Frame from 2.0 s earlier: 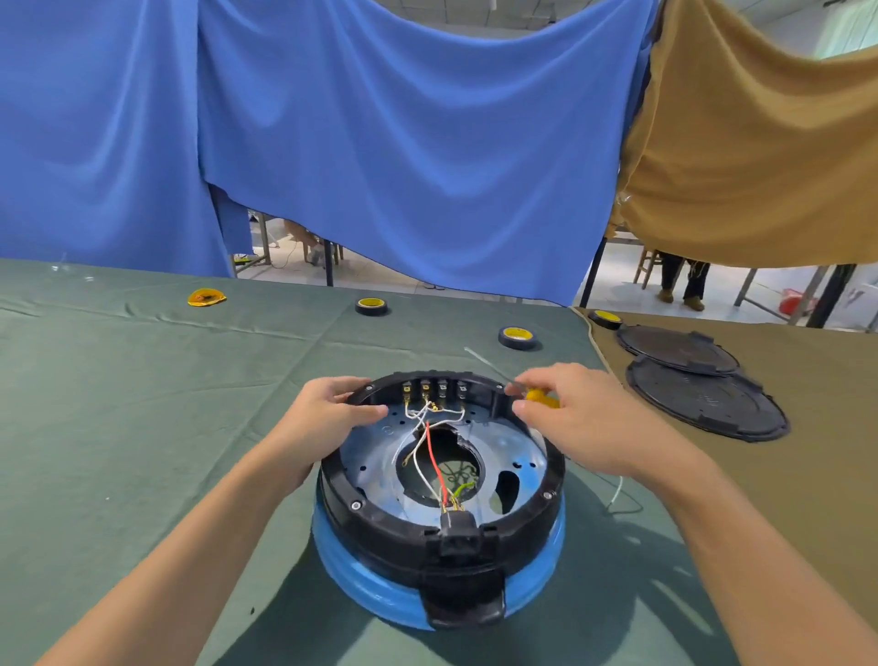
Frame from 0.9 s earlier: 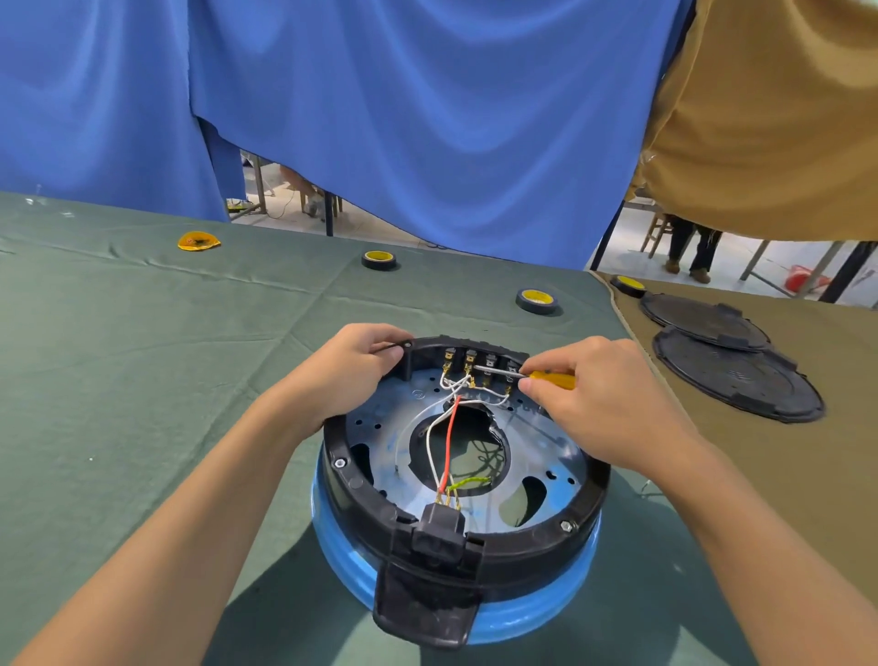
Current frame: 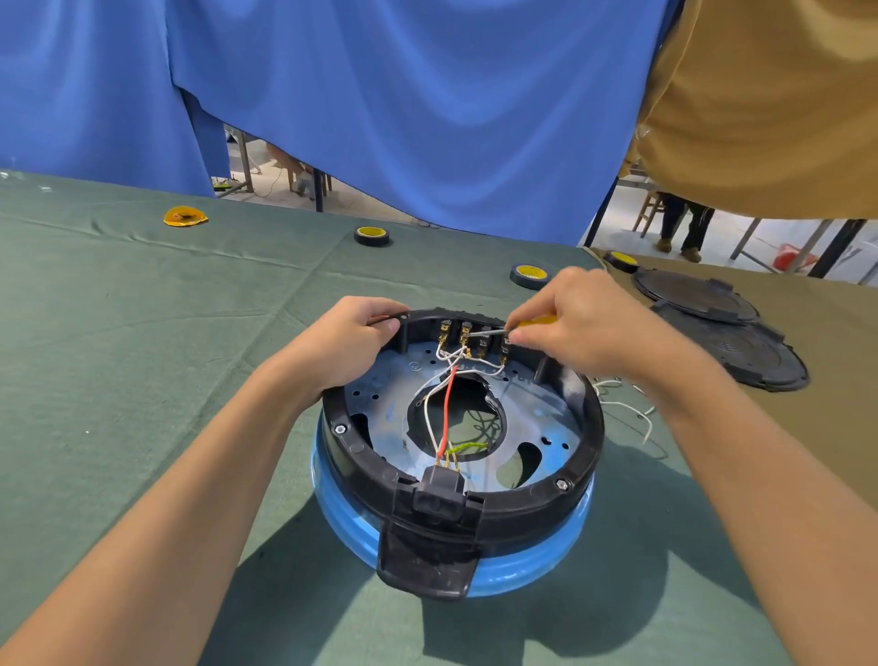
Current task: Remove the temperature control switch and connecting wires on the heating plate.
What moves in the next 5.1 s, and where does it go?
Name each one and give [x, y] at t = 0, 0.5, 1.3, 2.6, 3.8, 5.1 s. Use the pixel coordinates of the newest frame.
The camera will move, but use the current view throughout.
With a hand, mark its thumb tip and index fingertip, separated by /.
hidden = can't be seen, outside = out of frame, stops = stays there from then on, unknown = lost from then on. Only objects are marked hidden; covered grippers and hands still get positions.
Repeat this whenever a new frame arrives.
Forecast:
yellow-handled screwdriver: [521, 325] [526, 327] [532, 319] [519, 341] [534, 306] [637, 309]
long white wire with terminals: [431, 382] [431, 382] [431, 382] [401, 384] [372, 407] [603, 370]
left hand: [391, 321]/[415, 316] [391, 320]/[414, 316] [391, 320]/[418, 317] [389, 320]/[410, 316] [422, 374]/[403, 382] [491, 350]/[469, 321]
right hand: [511, 326]/[507, 337] [515, 332]/[509, 338] [521, 320]/[513, 325] [505, 342]/[493, 347] [528, 307]/[513, 292] [609, 332]/[625, 316]

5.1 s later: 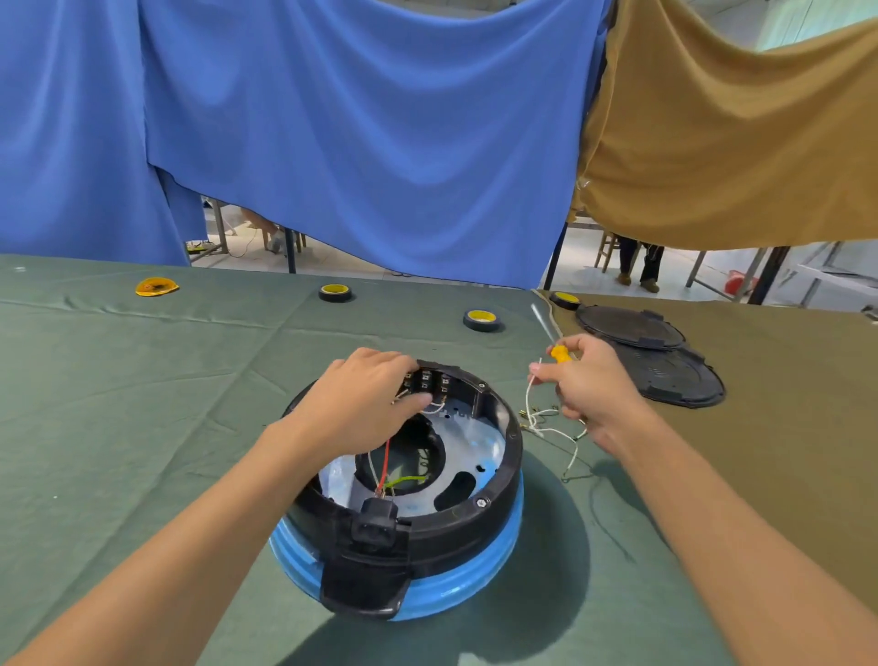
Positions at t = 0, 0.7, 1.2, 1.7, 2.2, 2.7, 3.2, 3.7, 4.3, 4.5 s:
yellow-handled screwdriver: [554, 346] [532, 378] [448, 384] [442, 381] [450, 375] [449, 374] [413, 372] [402, 387] [464, 339] [476, 327]
long white wire with terminals: [530, 401] [535, 420] hidden hidden hidden hidden hidden hidden hidden hidden
short white wire with terminals: [390, 397] [390, 397] [390, 397] [390, 397] [390, 397] [398, 397] [400, 395] [395, 400] [424, 357] [436, 341]
left hand: [429, 391]/[413, 367] [367, 389]/[366, 370] [333, 382]/[352, 371] [339, 379]/[361, 360] [362, 372]/[398, 356] [361, 373]/[397, 355] [365, 372]/[388, 355] [369, 375]/[373, 361] stops
right hand: [534, 367]/[546, 352] [523, 371]/[526, 380] [434, 381]/[430, 382] [426, 376]/[421, 376] [439, 374]/[428, 374] [437, 375]/[427, 380] [399, 384]/[405, 388] [398, 398]/[396, 396] [434, 373]/[436, 369] [445, 353]/[449, 356]

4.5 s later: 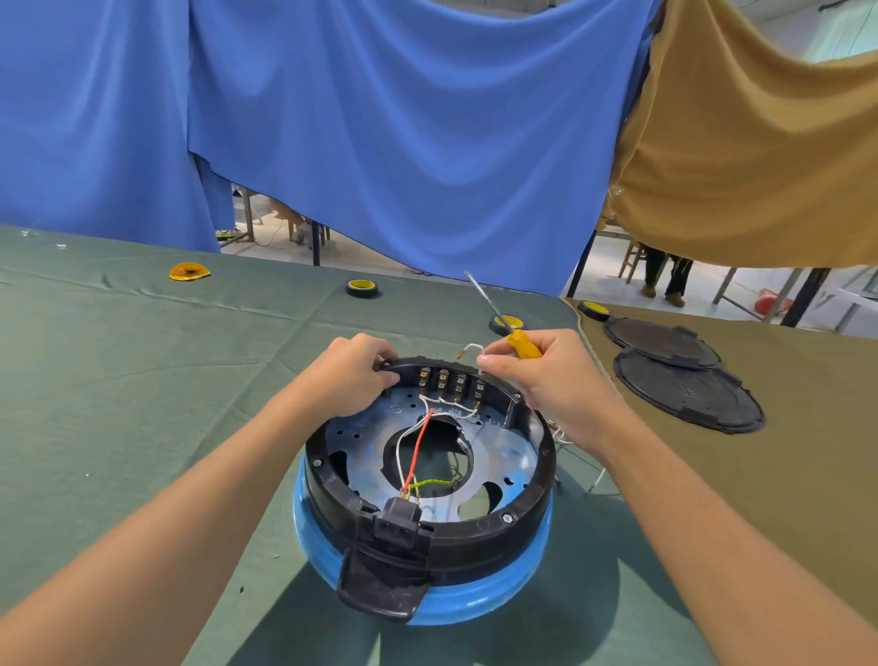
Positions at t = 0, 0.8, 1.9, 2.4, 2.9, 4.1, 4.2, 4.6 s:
round black and blue cooker base: [425, 488] [418, 490] [408, 510] stops
yellow-handled screwdriver: [513, 334] [590, 382] [500, 402] [502, 387] [504, 392] [485, 395] stops
short white wire with terminals: [473, 346] [572, 427] hidden hidden hidden hidden hidden hidden
left hand: [394, 371]/[398, 364] [379, 377]/[386, 366] [444, 370]/[450, 373] [441, 369]/[455, 369] [441, 367]/[454, 364] [398, 383]/[400, 371] [398, 381]/[399, 372] [407, 398]/[401, 367]
right hand: [480, 359]/[483, 362] [561, 388]/[581, 392] [485, 393]/[488, 393] [491, 387]/[486, 397] [494, 388]/[485, 397] [468, 385]/[466, 393] stops

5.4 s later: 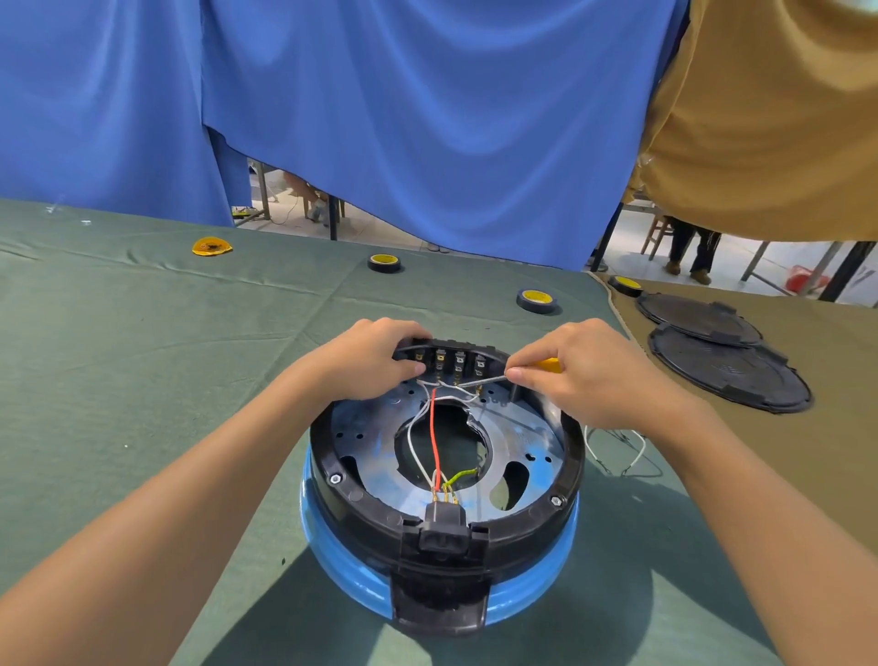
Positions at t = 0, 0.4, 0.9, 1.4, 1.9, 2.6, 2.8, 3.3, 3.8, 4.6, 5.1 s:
yellow-handled screwdriver: [521, 371] [507, 369] [500, 366] [501, 356] [497, 360] [496, 337] [500, 339] [501, 353] [493, 360] [502, 362] [508, 367]
left hand: [420, 364]/[431, 340] [400, 355]/[427, 339] [398, 365]/[432, 353] [389, 364]/[439, 359] stops
right hand: [505, 363]/[497, 374] [490, 360]/[488, 372] [484, 360]/[476, 359] [490, 355]/[481, 361] [497, 377]/[492, 374] [490, 344]/[481, 347] [491, 345]/[484, 351] [491, 354]/[482, 355] [483, 363]/[473, 360] [491, 360]/[479, 362] [495, 366]/[483, 361]

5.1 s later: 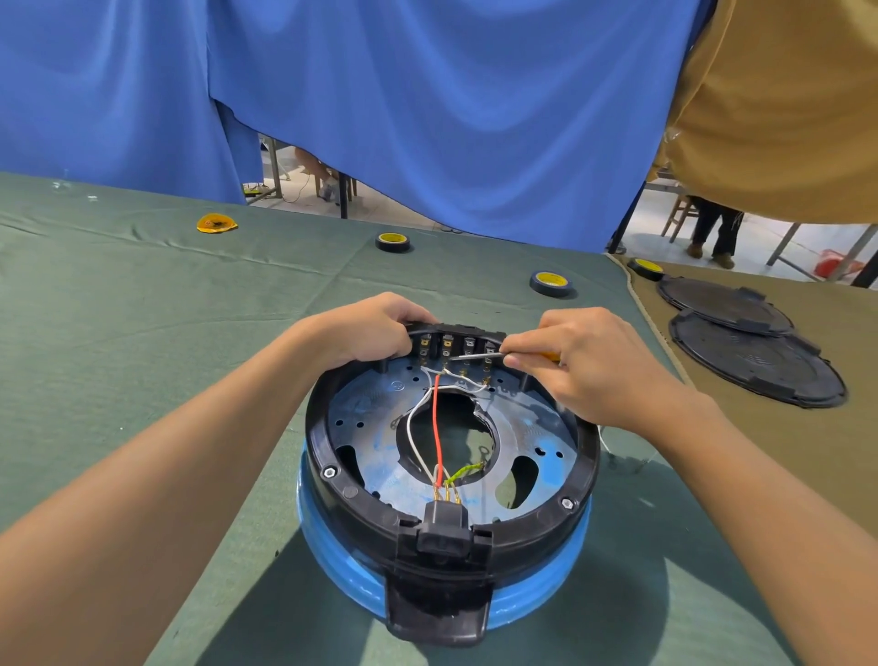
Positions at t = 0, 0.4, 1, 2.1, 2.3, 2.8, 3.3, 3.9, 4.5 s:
yellow-handled screwdriver: [519, 354] [516, 349] [514, 363] [506, 352] [495, 352] [492, 345] [491, 351] [483, 354] [460, 352]
left hand: [394, 349]/[447, 344] [391, 348]/[444, 344] [392, 350]/[445, 345] [386, 362]/[421, 335] [389, 359]/[425, 335] [388, 358]/[427, 336] [387, 359]/[427, 336] [393, 357]/[421, 331] [389, 356]/[420, 333]
right hand: [504, 353]/[492, 348] [505, 351]/[496, 353] [498, 360]/[491, 365] [487, 349]/[491, 353] [478, 349]/[473, 349] [478, 346]/[466, 348] [480, 350]/[470, 353] [470, 376]/[513, 371] [459, 369]/[481, 366]

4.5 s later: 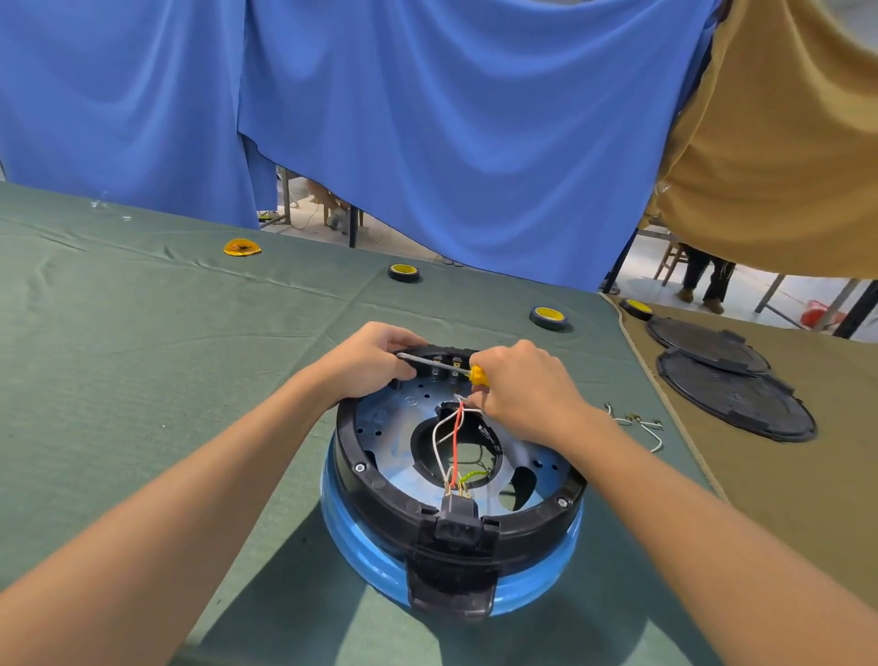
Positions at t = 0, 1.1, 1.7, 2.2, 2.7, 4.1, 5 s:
round black and blue cooker base: [456, 478] [456, 480] [457, 480] [457, 480] [456, 481] [441, 380] [445, 376]
yellow-handled screwdriver: [469, 372] [491, 339] [543, 309] [535, 326] [568, 386] [467, 371] [442, 367]
branched white wire harness: [468, 409] [472, 377] [507, 339] [495, 357] [484, 375] [494, 327] [494, 327]
left hand: [405, 373]/[433, 355] [405, 373]/[434, 355] [465, 328]/[470, 333] [492, 383]/[461, 403] [476, 368]/[441, 378] [393, 318]/[397, 322] [382, 336]/[402, 353]
right hand: [467, 388]/[487, 385] [475, 354]/[507, 362] [526, 305]/[547, 329] [511, 325]/[536, 353] [550, 390]/[582, 388] [447, 363]/[450, 369] [442, 373]/[457, 391]

